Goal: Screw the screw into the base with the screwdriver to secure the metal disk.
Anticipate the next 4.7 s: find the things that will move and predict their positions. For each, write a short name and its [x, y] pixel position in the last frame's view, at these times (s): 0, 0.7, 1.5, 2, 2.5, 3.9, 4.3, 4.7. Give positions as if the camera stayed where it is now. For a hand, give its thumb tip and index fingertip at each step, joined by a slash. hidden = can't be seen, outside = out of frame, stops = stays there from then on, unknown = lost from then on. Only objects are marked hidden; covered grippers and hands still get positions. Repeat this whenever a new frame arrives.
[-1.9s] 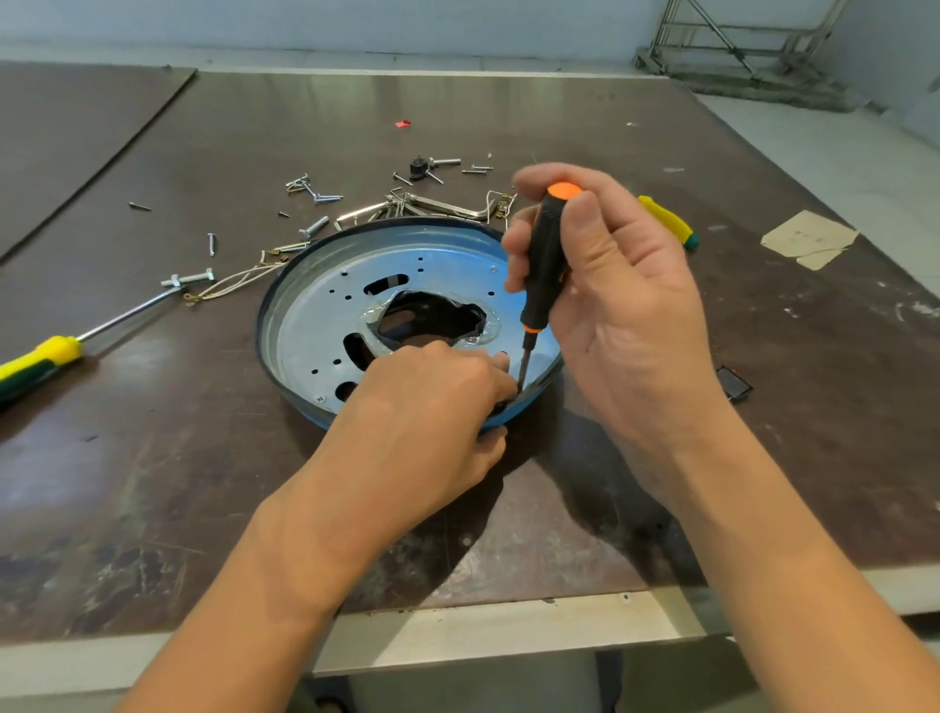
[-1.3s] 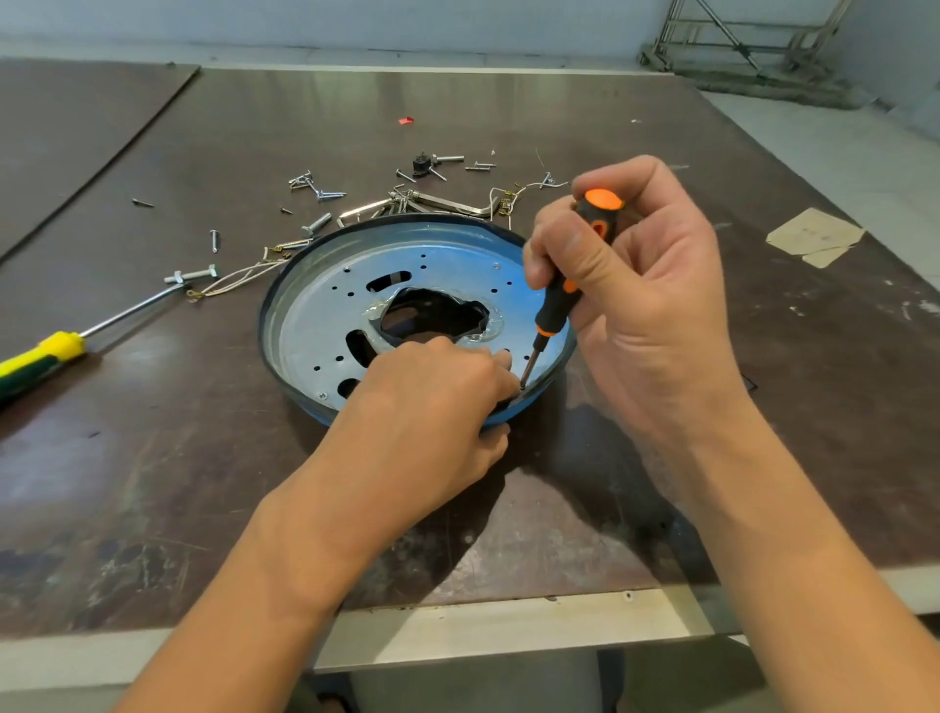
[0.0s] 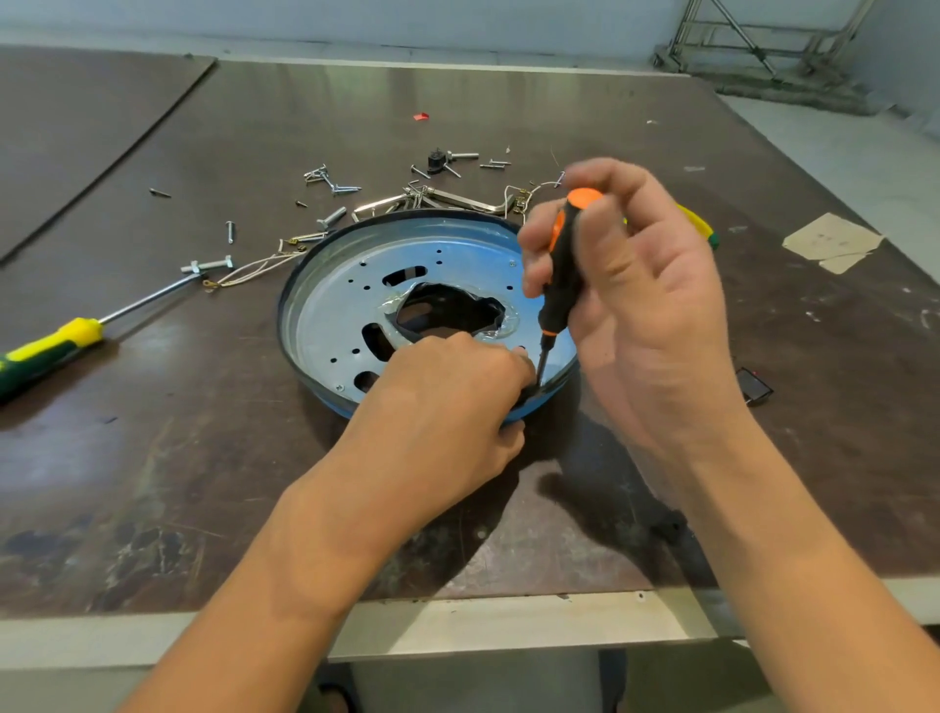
black and orange screwdriver: [561, 291] [586, 296] [576, 295] [564, 291] [578, 288] [569, 292] [568, 297] [583, 292]
right hand: [573, 210]/[560, 192] [567, 218]/[613, 202] [544, 221]/[571, 197] [603, 190]/[550, 193] [593, 200]/[570, 199] [598, 198]/[572, 198] [571, 202]/[571, 202] [570, 206]/[599, 198]

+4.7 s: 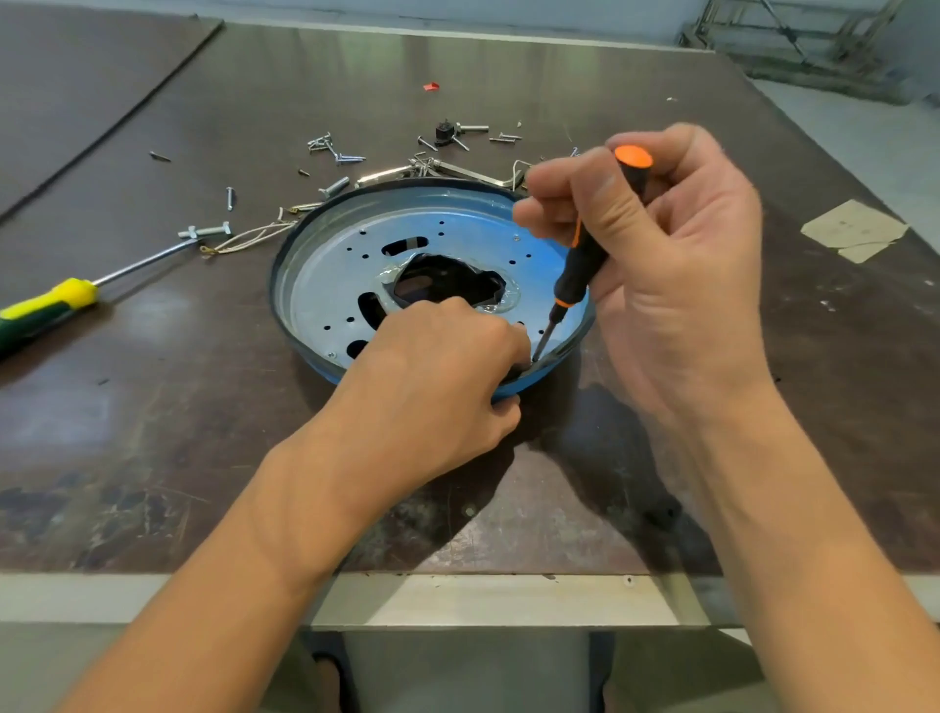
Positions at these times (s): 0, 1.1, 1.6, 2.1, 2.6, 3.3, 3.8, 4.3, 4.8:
black and orange screwdriver: [583, 262] [572, 257] [731, 228] [691, 320] [682, 300] [698, 264] [732, 252] [732, 252] [774, 294]
round blue and black base with metal disk: [432, 287] [431, 286] [435, 285] [436, 288] [445, 294] [477, 304] [542, 315] [543, 317] [462, 167]
left hand: [531, 381]/[531, 345] [534, 381]/[532, 352] [537, 396]/[541, 360] [582, 354]/[572, 314] [464, 462]/[470, 345] [402, 423]/[445, 319] [447, 446]/[468, 325] [402, 397]/[426, 367] [416, 257]/[382, 260]
right hand: [572, 167]/[604, 160] [599, 157]/[553, 160] [738, 88]/[769, 102] [649, 364]/[675, 347] [639, 326]/[644, 325] [642, 263]/[634, 262] [673, 246]/[665, 240] [674, 242]/[667, 238] [749, 176]/[741, 172]

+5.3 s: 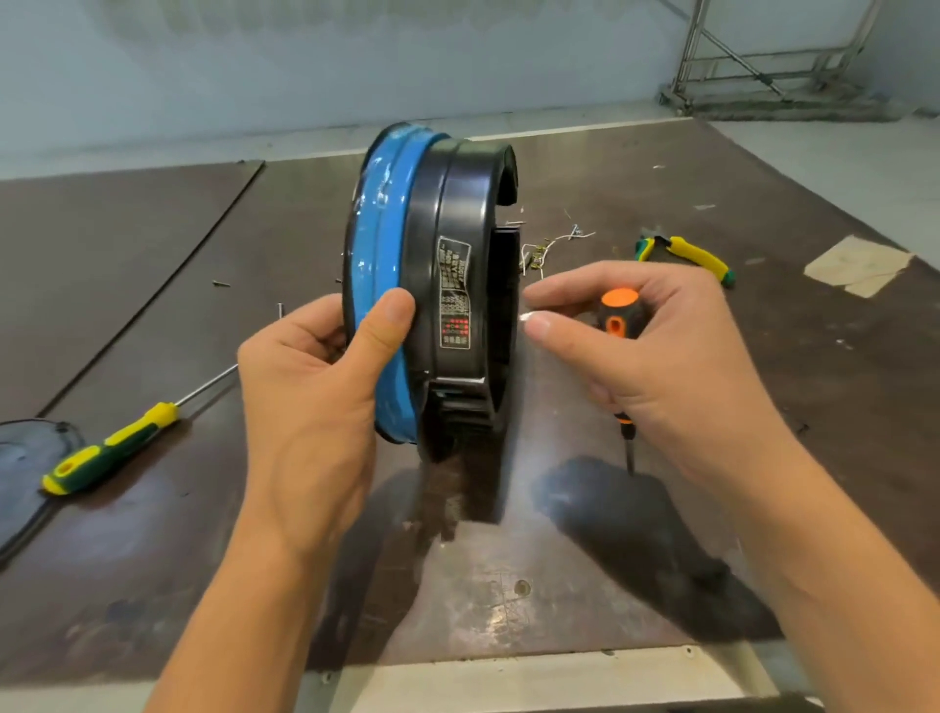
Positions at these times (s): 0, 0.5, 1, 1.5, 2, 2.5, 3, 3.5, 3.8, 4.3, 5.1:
black and orange screwdriver: [624, 368] [597, 371] [594, 403] [583, 464] [570, 478] [560, 485] [574, 470] [585, 506] [604, 536] [634, 538] [704, 494]
round blue and black base with metal disk: [430, 287] [452, 291] [449, 280] [465, 286] [474, 283] [462, 285] [467, 282] [456, 301] [482, 348] [480, 347] [473, 349]
black sticker label with pale yellow back: [454, 293] [468, 288] [491, 291] [515, 333] [527, 340] [520, 341] [521, 341] [536, 362] hidden hidden [619, 435]
left hand: [401, 298]/[417, 303] [414, 299]/[436, 298] [439, 295]/[437, 334] [480, 321]/[463, 332] [496, 328]/[475, 348] [490, 331]/[461, 353] [492, 332]/[462, 350] [518, 354]/[485, 344] [546, 413]/[540, 412] [515, 445]/[532, 425] [540, 430]/[538, 402]
right hand: [534, 322]/[533, 302] [516, 303]/[512, 303] [528, 313]/[533, 327] [535, 351]/[531, 360] [543, 355]/[540, 364] [536, 363]/[530, 376] [545, 357]/[533, 373] [548, 391]/[547, 388] [562, 426]/[580, 441] [582, 420]/[598, 438] [646, 394]/[602, 393]

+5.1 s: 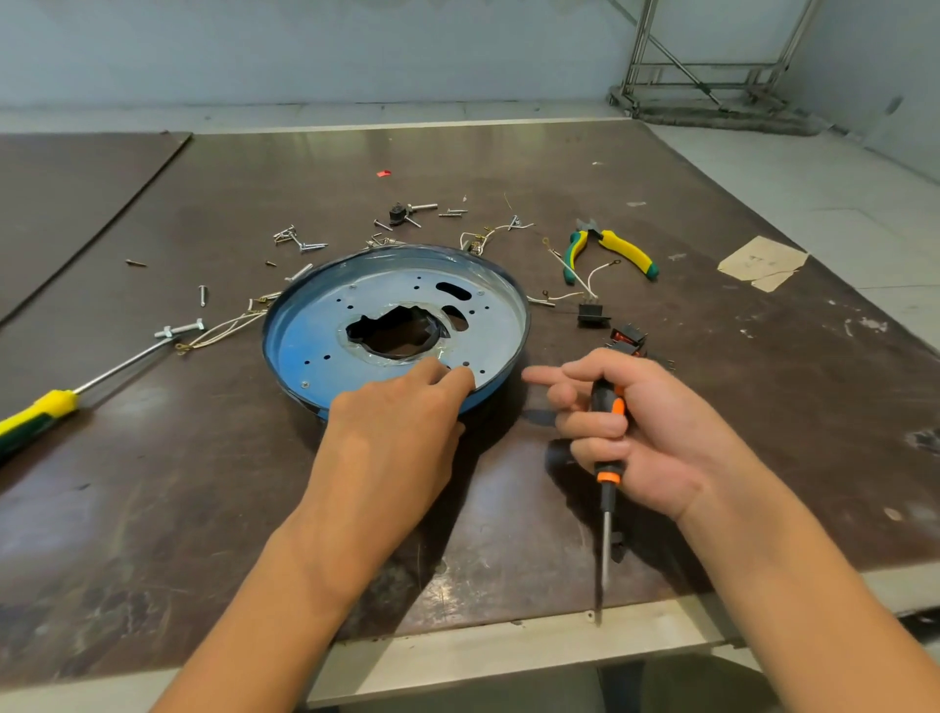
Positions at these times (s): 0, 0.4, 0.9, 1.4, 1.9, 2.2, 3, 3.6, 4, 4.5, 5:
black and orange screwdriver: [609, 470] [669, 430] [584, 396] [689, 302] hidden hidden [506, 372] [497, 401] [512, 429] [532, 458] [528, 463]
round blue and black base with metal disk: [397, 334] [396, 333] [394, 334] [388, 335] [372, 339] [369, 345] [371, 359] [372, 374] [377, 385] [381, 387] [384, 389]
black sticker label with pale yellow back: [540, 418] [578, 423] [557, 414] [653, 329] stops
small silver screw: hidden hidden hidden hidden hidden hidden [454, 412] [455, 438] [461, 453] [456, 467] [461, 471]
left hand: [462, 413]/[461, 386] [457, 424]/[456, 389] [461, 413]/[460, 384] [452, 420]/[454, 395] [447, 420]/[436, 410] [438, 413]/[434, 404] [452, 465]/[437, 439] [441, 492]/[443, 463] [447, 494]/[454, 462] [454, 516]/[439, 441] [455, 504]/[448, 475]
right hand: [560, 377]/[523, 377] [628, 342]/[607, 331] [552, 416]/[548, 387] [663, 303]/[645, 283] [540, 300]/[540, 283] [537, 296]/[535, 293] [451, 388]/[448, 386] [451, 415]/[445, 412] [466, 430]/[448, 423] [465, 446]/[456, 457] [478, 482]/[468, 461]

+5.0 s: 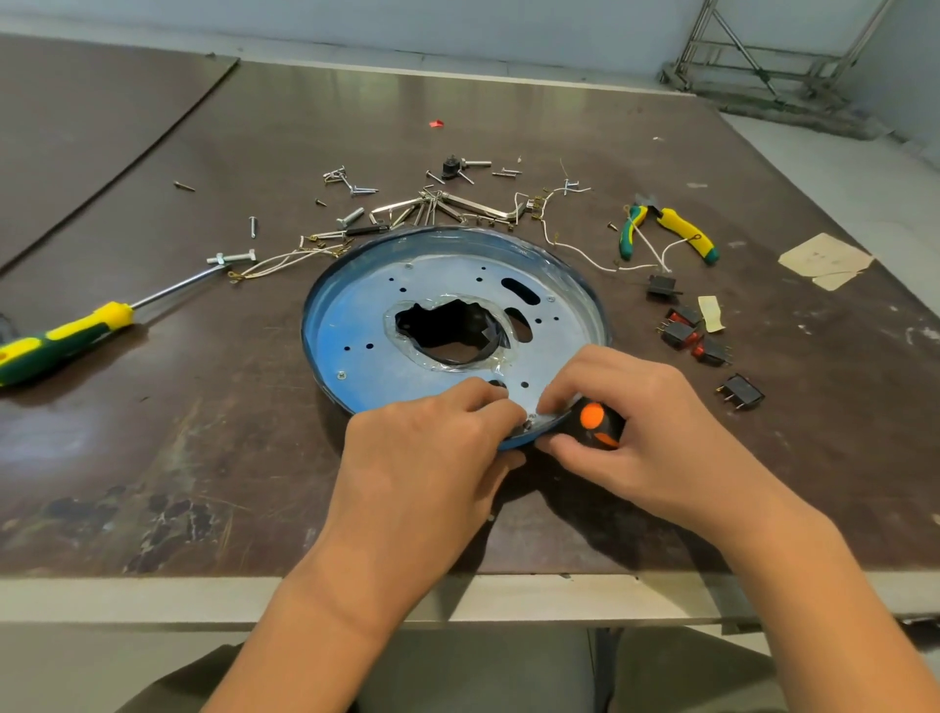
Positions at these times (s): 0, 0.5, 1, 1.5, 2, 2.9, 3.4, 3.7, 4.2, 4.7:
black and orange screwdriver: [598, 425] [587, 427] [599, 422] [598, 423] [610, 407] stops
small silver screw: [527, 425] [527, 422] [522, 423] [521, 423] hidden hidden hidden hidden [545, 417] [545, 413]
left hand: [515, 457]/[510, 428] [519, 454]/[507, 422] [528, 449]/[502, 421] [530, 446]/[509, 419] [543, 378]/[529, 386] [554, 397]/[511, 424] [554, 408]/[544, 424] [558, 400]/[531, 421] [554, 408]/[537, 417] [549, 413]/[561, 405]
right hand: [543, 438]/[535, 415] [532, 447]/[529, 419] [543, 444]/[517, 412] [544, 439]/[522, 421] [550, 442]/[546, 387] [556, 428]/[549, 398] stops

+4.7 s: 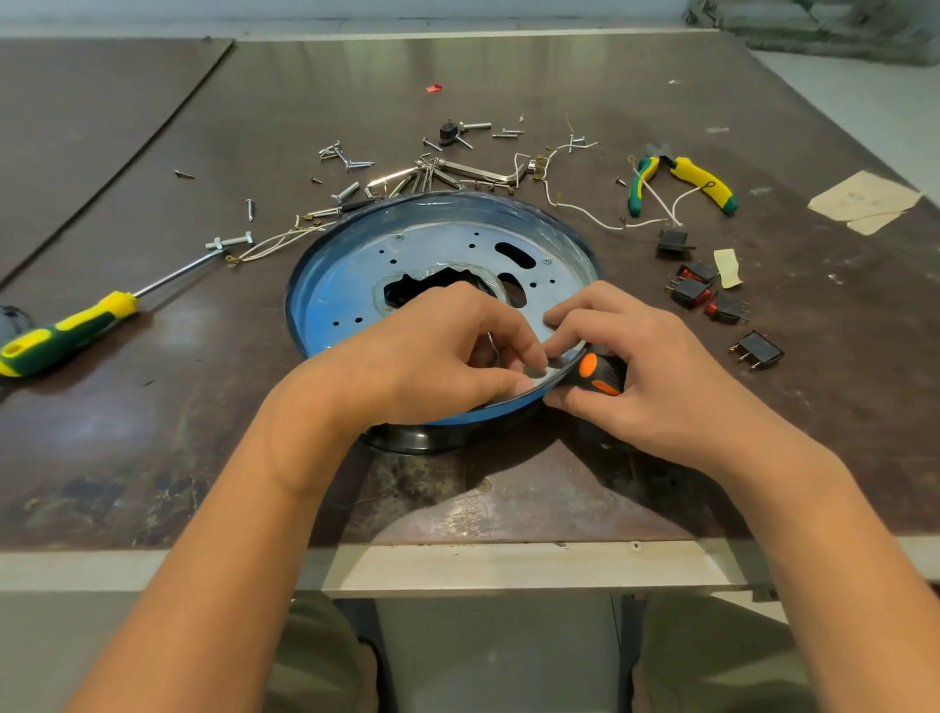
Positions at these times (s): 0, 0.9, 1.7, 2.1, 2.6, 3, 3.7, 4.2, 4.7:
black and orange screwdriver: [599, 372] [595, 372] [743, 329] [600, 234] [526, 273] [533, 281] [532, 290] [528, 287] [532, 302]
small silver screw: [529, 379] [513, 388] [513, 388] [513, 388] [507, 391] stops
left hand: [536, 379]/[550, 371] [543, 347]/[540, 369] [526, 328]/[519, 346] [548, 406]/[506, 393] [538, 419]/[516, 373] [537, 418]/[517, 374] [532, 416]/[517, 377] stops
right hand: [547, 396]/[543, 366] [544, 398]/[543, 362] [740, 160]/[728, 223] [622, 150]/[612, 97] [520, 203]/[496, 169] [526, 203]/[518, 176] [555, 181]/[536, 173] [561, 191]/[511, 176] [499, 240]/[522, 200]

